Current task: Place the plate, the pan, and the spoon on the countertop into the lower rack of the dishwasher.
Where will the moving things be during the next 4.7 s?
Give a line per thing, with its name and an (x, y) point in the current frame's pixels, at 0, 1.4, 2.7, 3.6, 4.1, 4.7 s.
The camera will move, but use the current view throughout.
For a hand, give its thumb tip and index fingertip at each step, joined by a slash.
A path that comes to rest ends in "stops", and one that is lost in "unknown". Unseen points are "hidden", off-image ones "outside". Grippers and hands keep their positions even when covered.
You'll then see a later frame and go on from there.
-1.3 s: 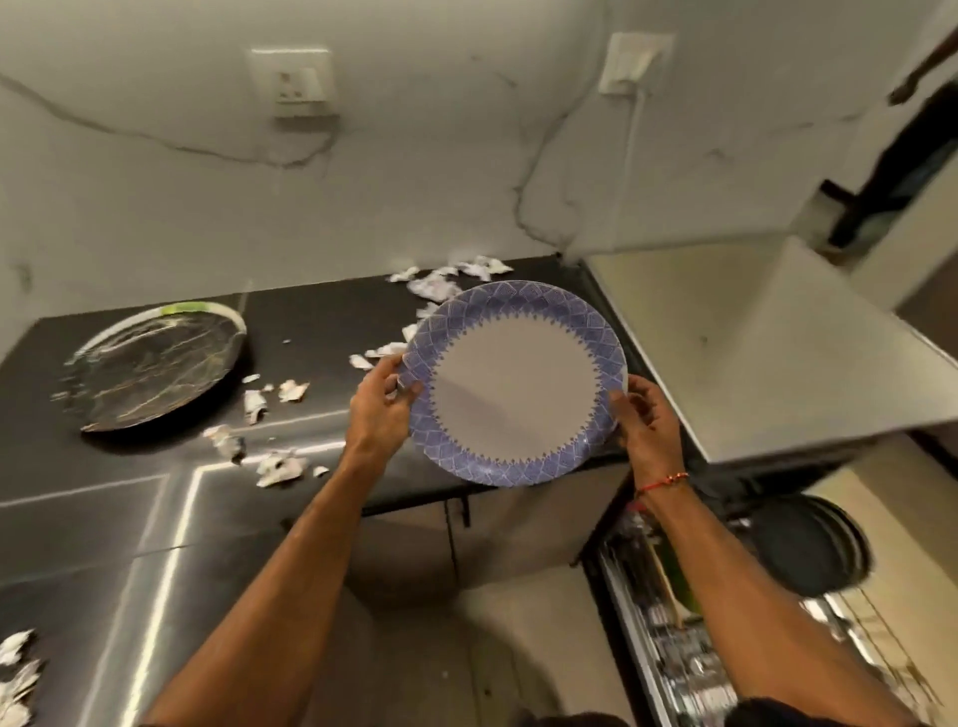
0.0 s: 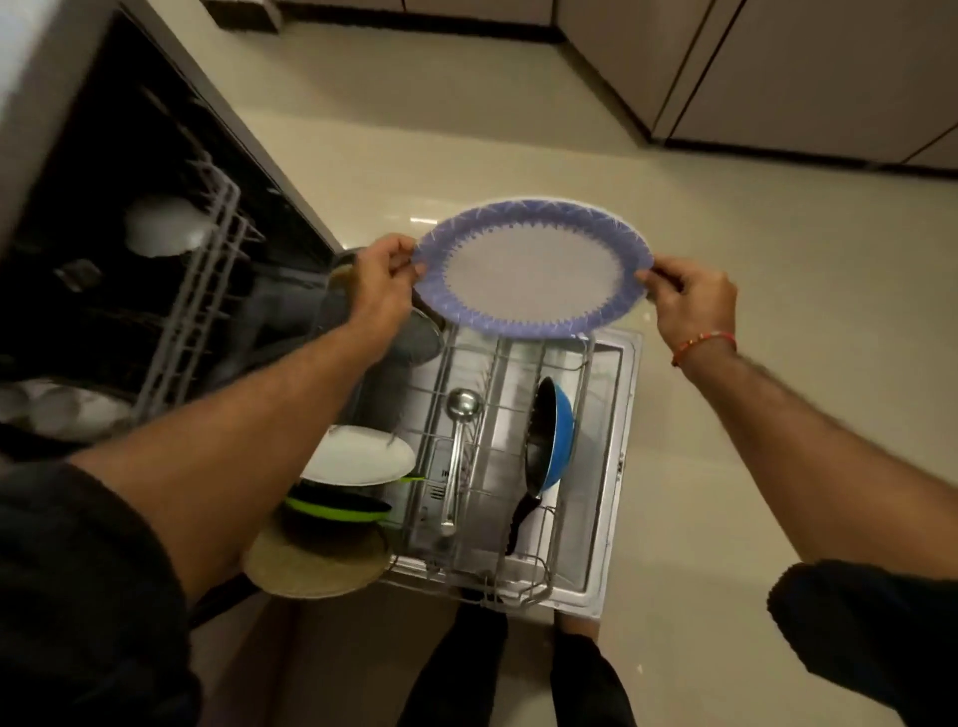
blue-rimmed white plate: (533, 268) (532, 312) hidden hidden hidden hidden
left hand: (423, 272)/(427, 259) (442, 362)/(433, 312) unknown
right hand: (638, 275)/(636, 263) (589, 366)/(585, 335) unknown

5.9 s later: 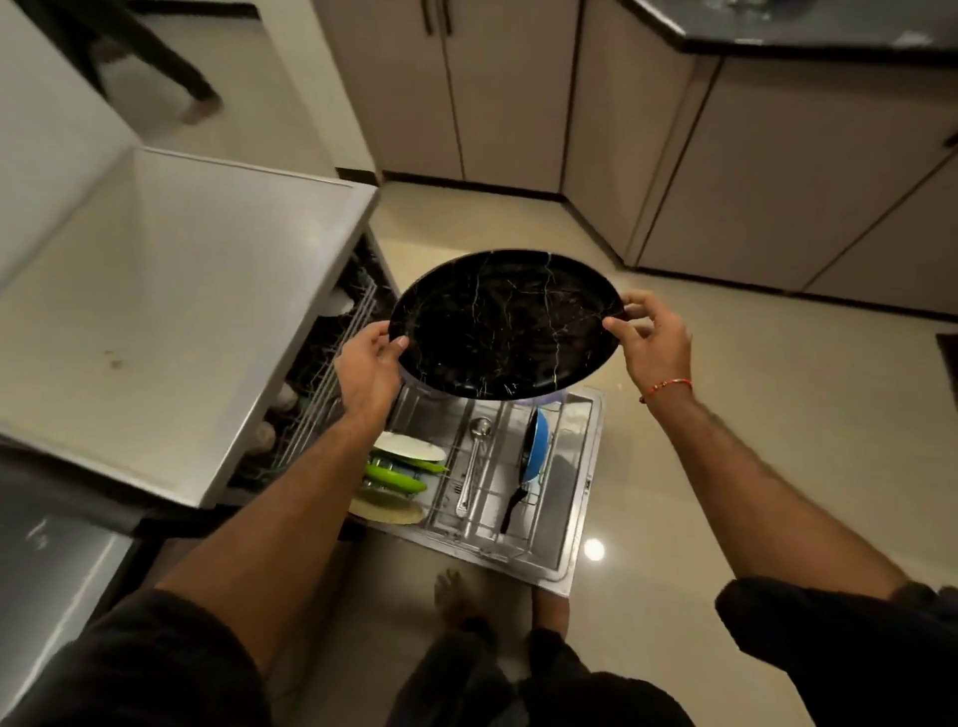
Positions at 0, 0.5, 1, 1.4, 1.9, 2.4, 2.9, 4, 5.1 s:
black marble-patterned plate: (506, 324) (537, 343) (525, 361) (523, 365) (512, 378) (514, 390) stops
left hand: (404, 340)/(391, 325) (471, 346)/(473, 340) (471, 364)/(473, 358) (469, 363)/(471, 359) (464, 380)/(457, 348) (443, 405)/(439, 376) (318, 518)/(303, 483) outside outside
right hand: (607, 322)/(616, 300) (599, 357)/(604, 350) (578, 377)/(582, 371) (575, 382)/(578, 378) (563, 400)/(563, 388) (543, 397)/(534, 380) (363, 471)/(336, 465) outside outside

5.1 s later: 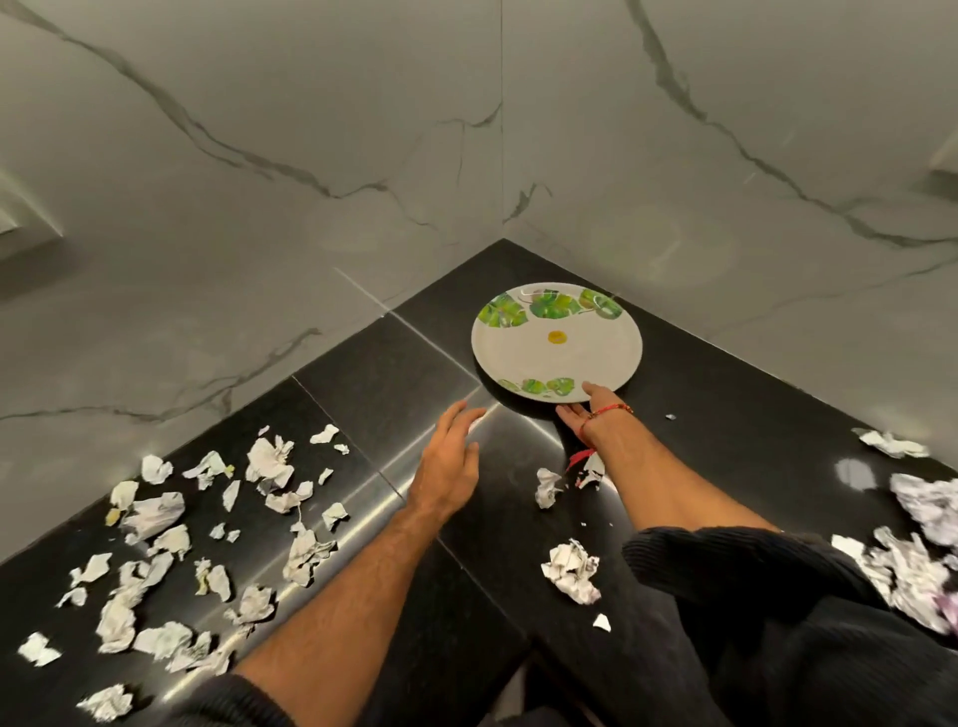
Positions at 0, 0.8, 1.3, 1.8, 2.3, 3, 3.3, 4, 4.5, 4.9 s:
white plate with green leaves: (557, 342) (734, 588) hidden hidden hidden outside outside outside stops
left hand: (469, 447)/(480, 411) (584, 469)/(590, 441) outside unknown
right hand: (578, 386)/(570, 387) outside/(927, 675) unknown

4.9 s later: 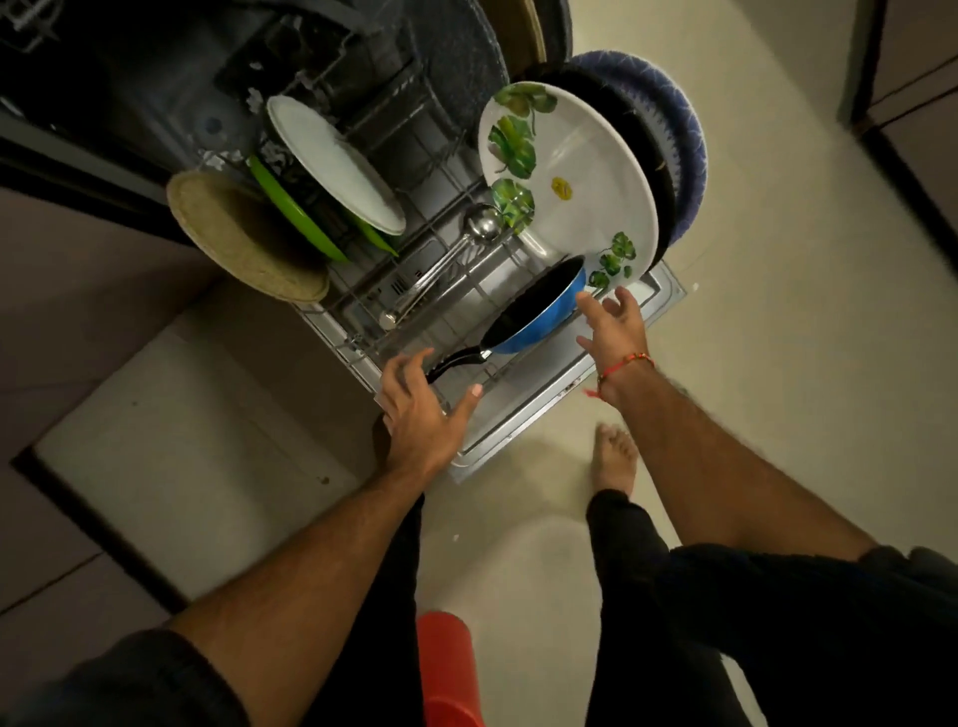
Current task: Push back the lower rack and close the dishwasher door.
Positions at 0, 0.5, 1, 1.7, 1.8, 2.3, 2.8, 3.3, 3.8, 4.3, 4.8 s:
lower wire dishwasher rack: (419, 240) (419, 240) (419, 240) (419, 240) (419, 240) (419, 240) (399, 160) (387, 135) (344, 87) (320, 59) (292, 40)
left hand: (478, 393)/(430, 357) (520, 397)/(496, 409) (486, 370)/(485, 372) (481, 364)/(467, 362) (472, 356)/(449, 354) (421, 307)/(404, 310) (380, 267)/(372, 282) (367, 223)/(374, 243) (322, 171)/(310, 193) (288, 122)/(284, 141) (258, 89)/(252, 114)
right hand: (576, 294)/(611, 288) (605, 315)/(623, 298) (577, 306)/(577, 285) (580, 298)/(565, 281) (573, 290)/(558, 275) (532, 232)/(530, 220) (501, 182)/(506, 169) (464, 136)/(465, 144) (421, 95)/(427, 95) (377, 47)/(390, 46) (351, 7)/(367, 10)

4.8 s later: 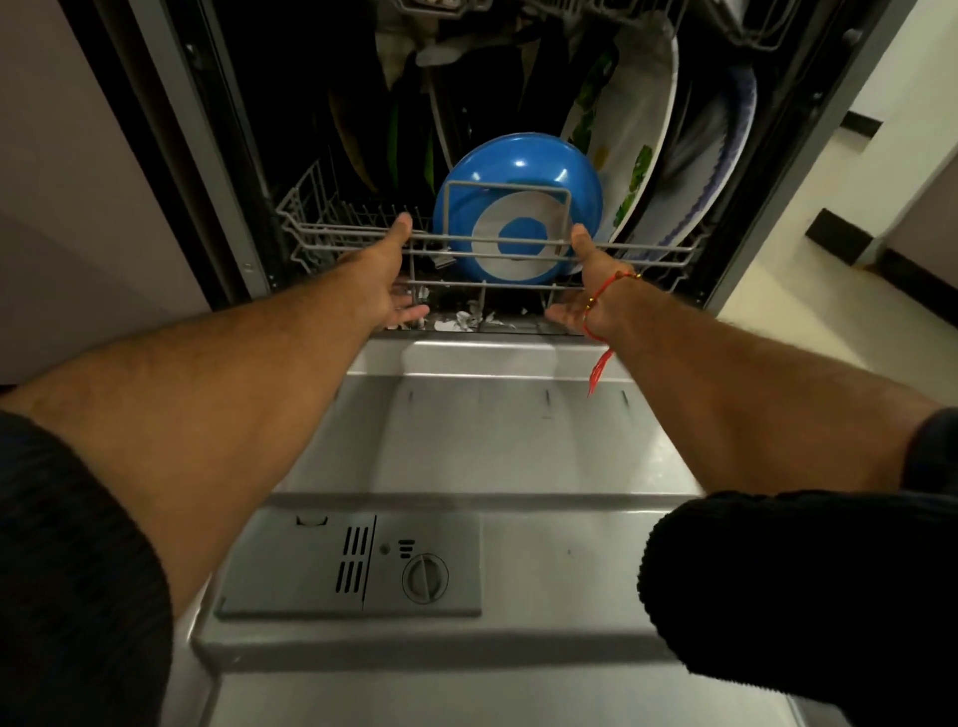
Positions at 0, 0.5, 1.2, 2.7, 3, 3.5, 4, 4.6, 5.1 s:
silver dishwasher door: (486, 600) (486, 600) (486, 600) (565, 343) (581, 49) outside outside outside outside
left hand: (418, 214)/(397, 257) (394, 344)/(356, 345) outside unknown
right hand: (564, 225)/(574, 264) (572, 316)/(574, 329) outside unknown

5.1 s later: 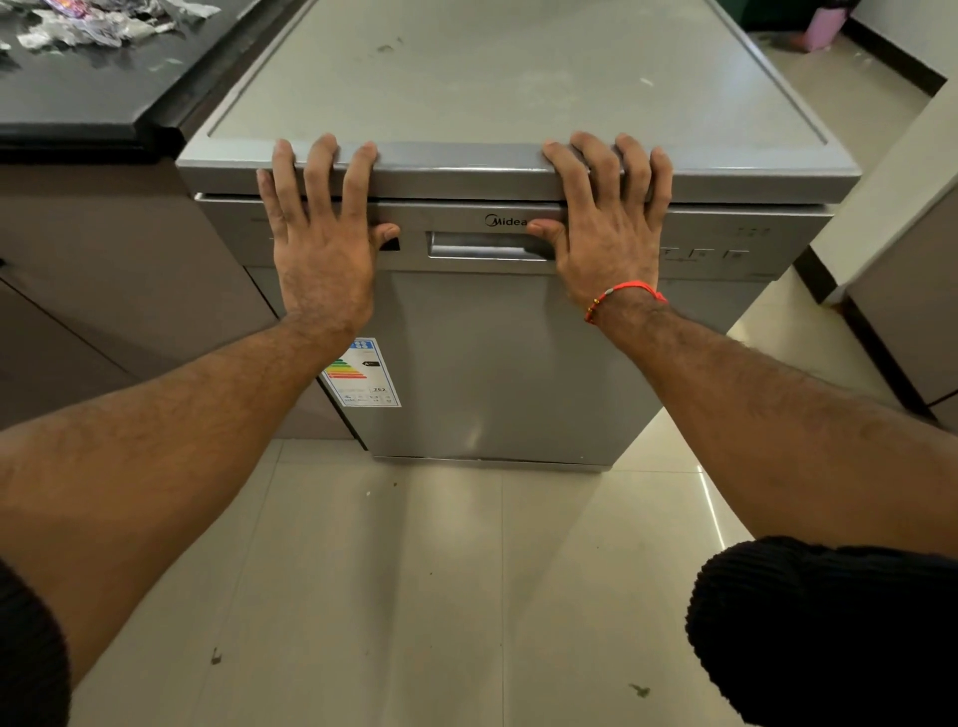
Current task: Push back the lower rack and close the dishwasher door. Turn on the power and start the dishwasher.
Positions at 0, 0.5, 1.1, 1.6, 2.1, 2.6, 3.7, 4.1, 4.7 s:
left hand: (389, 227)/(356, 145) (398, 227)/(359, 157) (391, 200)/(373, 128) (319, 173)/(372, 131) outside outside outside outside outside
right hand: (534, 222)/(559, 148) (536, 223)/(555, 155) (557, 208)/(553, 147) (566, 149)/(544, 143) outside outside outside outside outside

